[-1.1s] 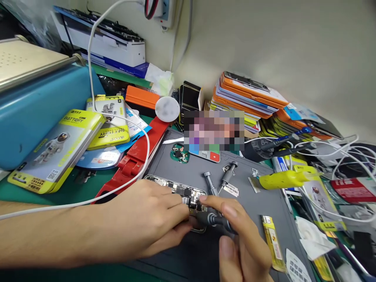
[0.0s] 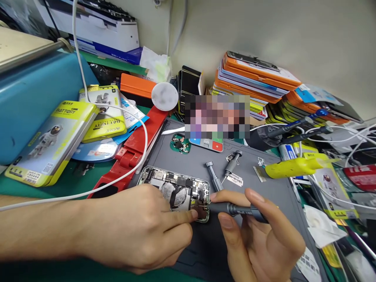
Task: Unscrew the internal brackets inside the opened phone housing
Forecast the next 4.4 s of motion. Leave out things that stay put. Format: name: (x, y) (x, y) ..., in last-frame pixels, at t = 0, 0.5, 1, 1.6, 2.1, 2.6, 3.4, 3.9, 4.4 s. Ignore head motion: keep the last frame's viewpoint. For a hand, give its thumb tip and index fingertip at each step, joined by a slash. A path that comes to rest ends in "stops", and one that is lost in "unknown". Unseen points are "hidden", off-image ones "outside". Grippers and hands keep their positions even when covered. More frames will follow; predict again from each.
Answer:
gray precision screwdriver: (236, 210) (234, 208) (231, 207) (228, 211) (223, 215) (221, 214) (253, 208) hidden hidden
left hand: (183, 241)/(179, 234) (184, 239)/(180, 234) (184, 240)/(177, 235) (184, 239)/(176, 237) (184, 239)/(177, 235) (185, 238)/(176, 237) (183, 229)/(181, 230) (187, 218)/(187, 224) (188, 230)/(183, 233)
right hand: (222, 214)/(251, 193) (224, 214)/(250, 191) (222, 212)/(244, 187) (220, 214)/(239, 196) (218, 218)/(225, 201) (227, 225)/(227, 206) (242, 207)/(275, 182) unknown

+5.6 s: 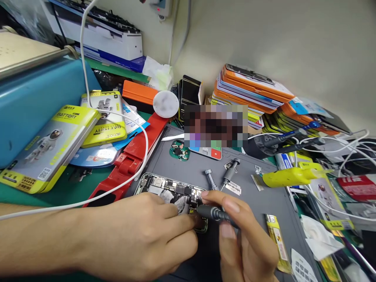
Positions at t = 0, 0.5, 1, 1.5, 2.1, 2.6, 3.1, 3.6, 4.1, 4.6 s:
gray precision screwdriver: (216, 214) (248, 220) (236, 231) (243, 211) (232, 210) (227, 211) (228, 212) (239, 211) (232, 211) (234, 209)
left hand: (187, 250)/(181, 243) (193, 227)/(188, 224) (191, 224)/(185, 227) (182, 243)/(185, 240) (179, 240)/(177, 245) (177, 239)/(179, 243) (176, 242)/(180, 241) (171, 244)/(174, 243) (179, 235)/(176, 241) (177, 237)/(175, 241)
right hand: (219, 223)/(227, 201) (231, 222)/(276, 200) (223, 233)/(266, 221) (229, 216)/(263, 194) (221, 215)/(243, 190) (222, 222)/(237, 198) (231, 220)/(240, 194) (227, 214)/(227, 195) (225, 212)/(219, 201) (225, 203)/(226, 190)

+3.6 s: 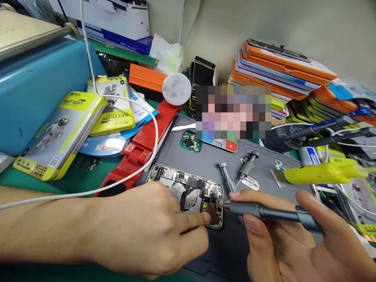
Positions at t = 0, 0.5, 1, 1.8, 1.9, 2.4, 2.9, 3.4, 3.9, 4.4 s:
gray precision screwdriver: (264, 211) (252, 209) (262, 210) (251, 214) (250, 214) (254, 216) (253, 215) (254, 216) (243, 212) (240, 214)
left hand: (184, 240)/(187, 239) (194, 232)/(190, 236) (192, 233)/(189, 237) (194, 237)/(188, 240) (192, 237)/(187, 240) (191, 238)/(187, 242) (190, 239)/(187, 242) (192, 236)/(190, 239) (192, 237)/(189, 240) (192, 234)/(192, 238)
right hand: (248, 213)/(249, 193) (242, 210)/(237, 198) (248, 202)/(252, 188) (226, 206)/(219, 208) (239, 205)/(226, 205) (227, 217)/(218, 207) (226, 214)/(222, 207) (223, 216)/(227, 193) (231, 218)/(236, 196) (249, 223)/(263, 207)

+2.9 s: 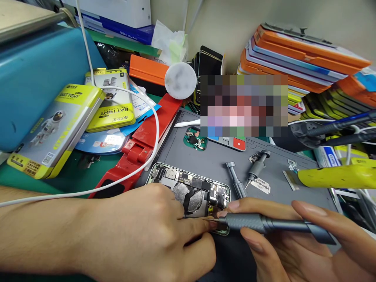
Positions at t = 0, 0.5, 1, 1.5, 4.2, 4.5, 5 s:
gray precision screwdriver: (269, 225) (270, 225) (257, 222) (256, 225) (256, 229) (256, 226) (311, 223)
right hand: (236, 220)/(231, 212) (232, 223)/(237, 197) (241, 226)/(251, 203) (264, 234)/(294, 224) (253, 228)/(284, 221) (245, 223)/(302, 214) (300, 221)/(368, 188)

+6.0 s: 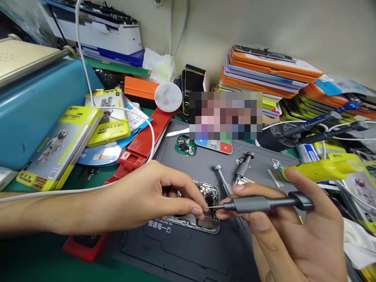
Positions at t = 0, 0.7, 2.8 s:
gray precision screwdriver: (263, 204) (248, 198) (256, 209)
left hand: (205, 212)/(209, 218) (207, 217)/(212, 220) (188, 237)/(181, 246)
right hand: (255, 205)/(285, 170) (247, 197)/(261, 161) (239, 211)/(233, 197)

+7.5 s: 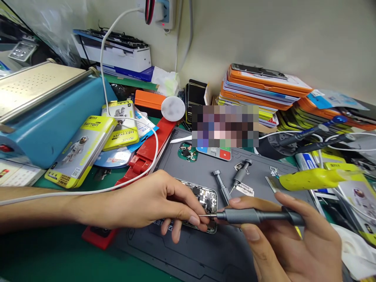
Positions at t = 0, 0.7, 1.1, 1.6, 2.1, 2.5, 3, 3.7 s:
left hand: (204, 221)/(208, 226) (203, 223)/(207, 231) (204, 226)/(206, 233) (204, 228)/(207, 236) (204, 228)/(210, 237) (205, 230)/(210, 239) (204, 227)/(208, 235) (204, 224)/(208, 230)

